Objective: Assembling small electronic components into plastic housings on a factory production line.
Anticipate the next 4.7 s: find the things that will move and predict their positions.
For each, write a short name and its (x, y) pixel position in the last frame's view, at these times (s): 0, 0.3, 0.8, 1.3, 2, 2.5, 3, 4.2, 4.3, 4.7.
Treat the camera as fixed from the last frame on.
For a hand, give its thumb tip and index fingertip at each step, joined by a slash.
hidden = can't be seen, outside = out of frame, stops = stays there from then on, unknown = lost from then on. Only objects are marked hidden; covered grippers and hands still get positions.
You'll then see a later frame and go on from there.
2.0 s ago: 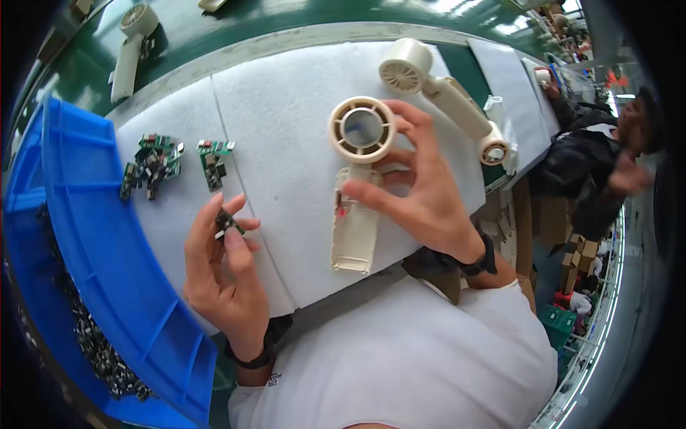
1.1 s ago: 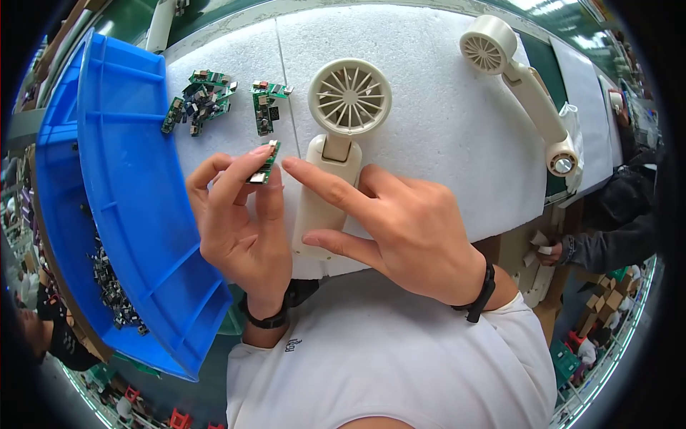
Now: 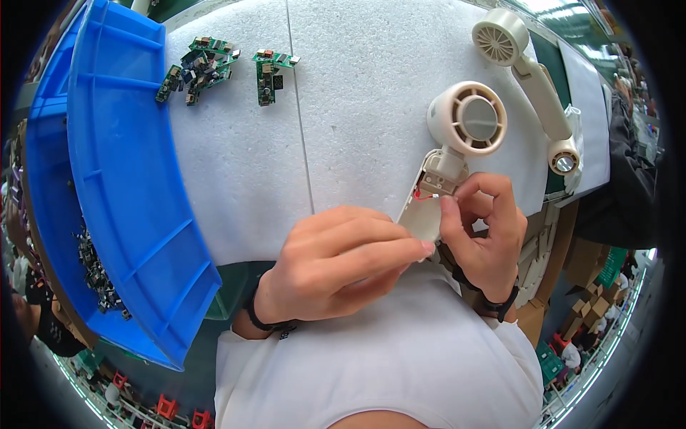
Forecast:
cream handheld fan housing: (452, 159) (458, 160) (448, 159) (449, 155) (447, 152) (446, 155) (439, 161) (434, 171) stops
small green circuit board: hidden hidden hidden hidden (378, 163) (385, 167) (396, 179) (405, 189) stops
left hand: (388, 255)/(417, 243) (391, 258)/(426, 251) (392, 259)/(420, 251) (389, 255)/(418, 247) (371, 181)/(370, 144) (371, 181)/(375, 152) (371, 195)/(393, 163) (374, 205)/(396, 179) (373, 206)/(396, 178) (382, 204)/(403, 170)
right hand: (437, 205)/(460, 185) (438, 198)/(438, 172) (433, 197)/(426, 175) (425, 178)/(428, 157) (413, 181)/(414, 165) (415, 183)/(421, 173) (409, 194)/(416, 185) (428, 227)/(427, 210) (424, 232)/(421, 217) (408, 239)/(405, 232)

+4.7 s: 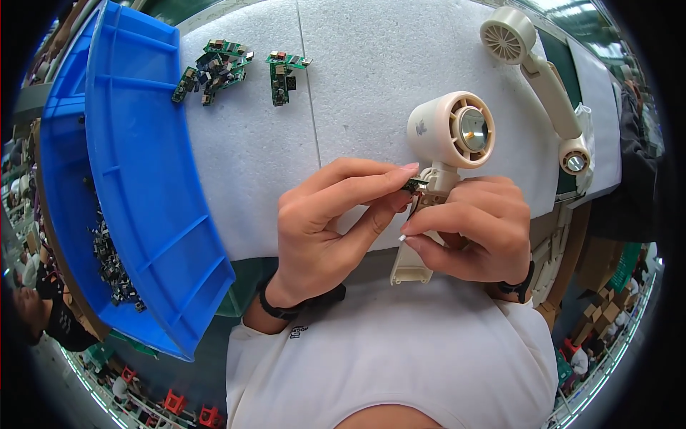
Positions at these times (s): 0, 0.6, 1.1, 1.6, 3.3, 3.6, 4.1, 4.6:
cream handheld fan housing: (442, 172) (442, 173) (457, 162) (460, 170) hidden hidden hidden hidden
cream handheld fan housing: (523, 56) (523, 56) (523, 56) (523, 56) (523, 56) (516, 49) (499, 80) (501, 120)
small green circuit board: (415, 186) (417, 194) (448, 196) (426, 208) hidden hidden hidden hidden
small green circuit board: (280, 86) (280, 86) (280, 86) (280, 86) (280, 86) (304, 154) (327, 175) (333, 183)
left hand: (393, 202)/(412, 168) (391, 204)/(413, 179) (414, 210)/(441, 185) (403, 223)/(418, 202) (336, 144)/(322, 106) (315, 161)/(303, 171) (330, 175)/(326, 162) (322, 183)/(328, 159)
right hand: (418, 236)/(415, 229) (434, 193)/(440, 186) (448, 206)/(468, 184) (434, 224)/(457, 216) outside (516, 76)/(507, 16) (471, 105)/(465, 40) (492, 109)/(491, 52)

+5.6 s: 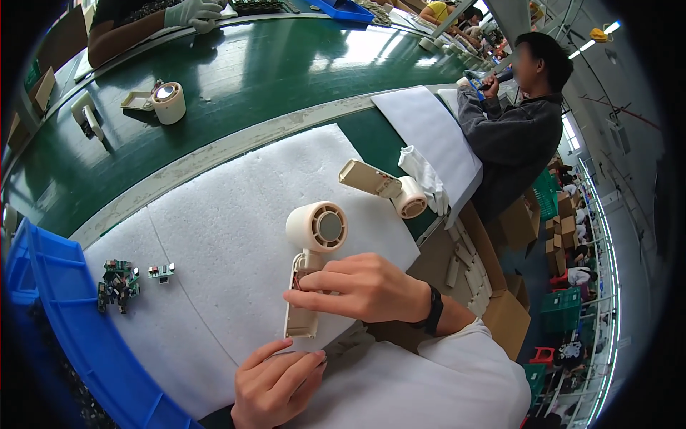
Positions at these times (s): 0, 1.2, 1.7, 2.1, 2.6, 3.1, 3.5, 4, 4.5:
cream handheld fan housing: (311, 255) (305, 256) (307, 285) (305, 285) (310, 280) (310, 279) (311, 286) (301, 279) (309, 284)
small green circuit board: hidden hidden hidden (269, 330) (271, 329) (271, 333) (271, 336) (252, 321) (266, 315)
left hand: (315, 364)/(316, 356) (310, 350)/(314, 341) (321, 365)/(323, 356) (286, 335)/(274, 323) (284, 324)/(279, 308) (286, 326)/(288, 307) (290, 335)/(293, 314) (279, 323)/(258, 308) (282, 326)/(254, 296)
right hand: (320, 299)/(296, 293) (322, 288)/(289, 280) (293, 314)/(293, 308) (289, 314)/(288, 309) (299, 314)/(293, 307) (306, 309)/(297, 300) (308, 311)/(299, 305) (293, 303)/(290, 298) (297, 309)/(297, 303)

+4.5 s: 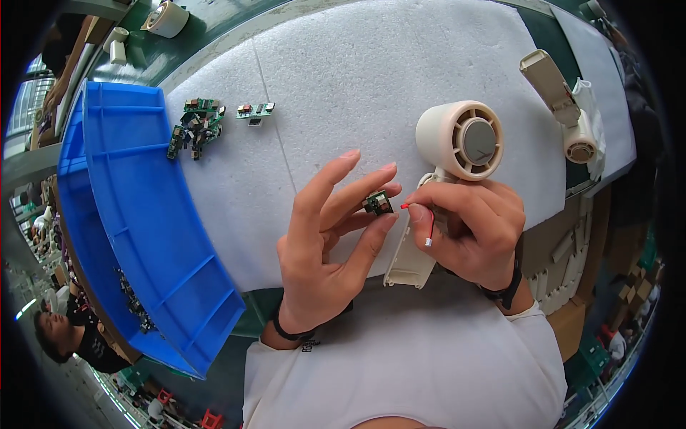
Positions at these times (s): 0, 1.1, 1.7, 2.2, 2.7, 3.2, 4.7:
small green circuit board: (377, 203) (403, 209) (411, 227) (412, 226) (405, 213) (395, 201) (403, 208)
left hand: (389, 221)/(370, 170) (377, 221)/(395, 192) (387, 239)/(409, 212) (389, 240)/(411, 211) (381, 230)/(400, 203) (379, 217)/(394, 184) (379, 221)/(396, 192)
right hand: (417, 206)/(422, 199) (418, 209)/(424, 198) (431, 225)/(434, 216) (426, 230)/(423, 215) (422, 220)/(424, 205) (432, 230)/(414, 224) (425, 210)/(431, 199)

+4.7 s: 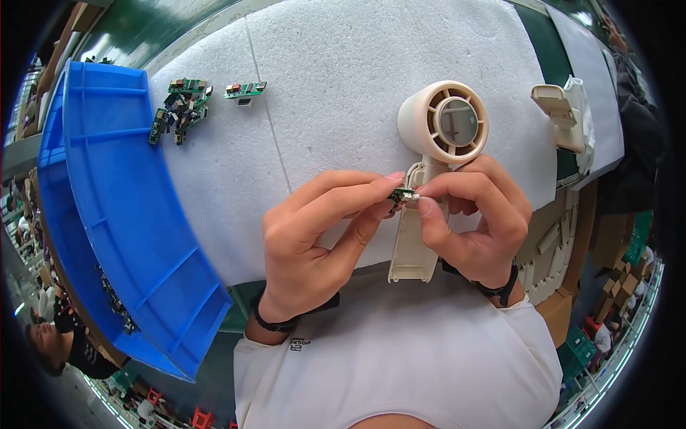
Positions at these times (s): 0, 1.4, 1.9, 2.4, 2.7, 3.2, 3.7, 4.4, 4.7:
cream handheld fan housing: (434, 165) (428, 164) (422, 140) (409, 129) (404, 128) outside stops
cream handheld fan housing: (562, 116) (562, 116) (562, 116) (562, 116) (562, 116) (562, 116) (581, 124) (361, 135) (369, 139)
small green circuit board: (404, 196) (410, 196) (398, 173) (355, 182) (355, 182) hidden hidden hidden hidden
small green circuit board: (245, 91) (245, 91) (245, 91) (245, 91) (245, 91) (276, 115) (292, 134) (329, 185) (315, 191)
left hand: (375, 210)/(395, 179) (383, 216)/(405, 190) (372, 206)/(383, 174) (323, 174)/(299, 118) (275, 140)/(235, 91) (284, 148)/(272, 123) (289, 149)/(276, 127) (344, 198)/(339, 163) (340, 212)/(331, 176)
right hand: (423, 198)/(431, 188) (421, 199)/(423, 187) (401, 185)/(402, 177) (435, 156)/(433, 114) (432, 121)/(380, 59) outside (560, 87)/(554, 68) (431, 208)/(425, 191) (397, 202)/(380, 186)

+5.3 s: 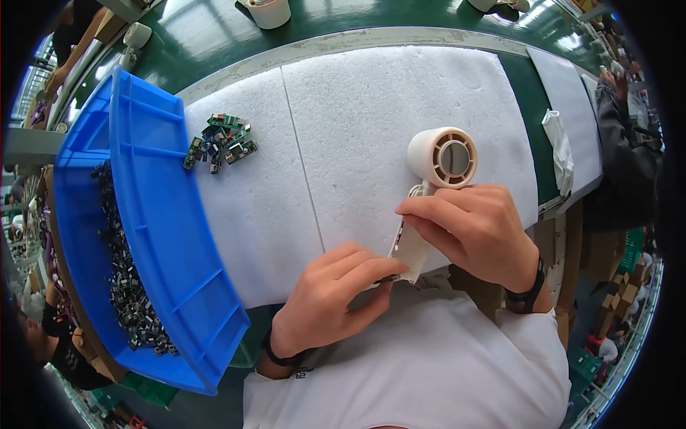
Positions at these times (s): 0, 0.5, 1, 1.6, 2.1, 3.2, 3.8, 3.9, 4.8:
cream handheld fan housing: (429, 191) (427, 194) (423, 196) (421, 204) (426, 208) (412, 205) stops
small green circuit board: (386, 279) (362, 209) (374, 211) (389, 225) (394, 235) (378, 226) stops
left hand: (378, 284)/(399, 268) (363, 226)/(365, 189) (367, 223)/(370, 185) (367, 236)/(384, 212) (374, 252)/(389, 221) (359, 243)/(366, 216) stops
right hand: (413, 226)/(404, 209) (401, 213)/(399, 203) (403, 211)/(406, 206) (403, 229)/(409, 223) (400, 250)/(409, 231) (402, 258)/(399, 241) (404, 271)/(390, 264) (403, 272)/(391, 265) (405, 256)/(404, 247)

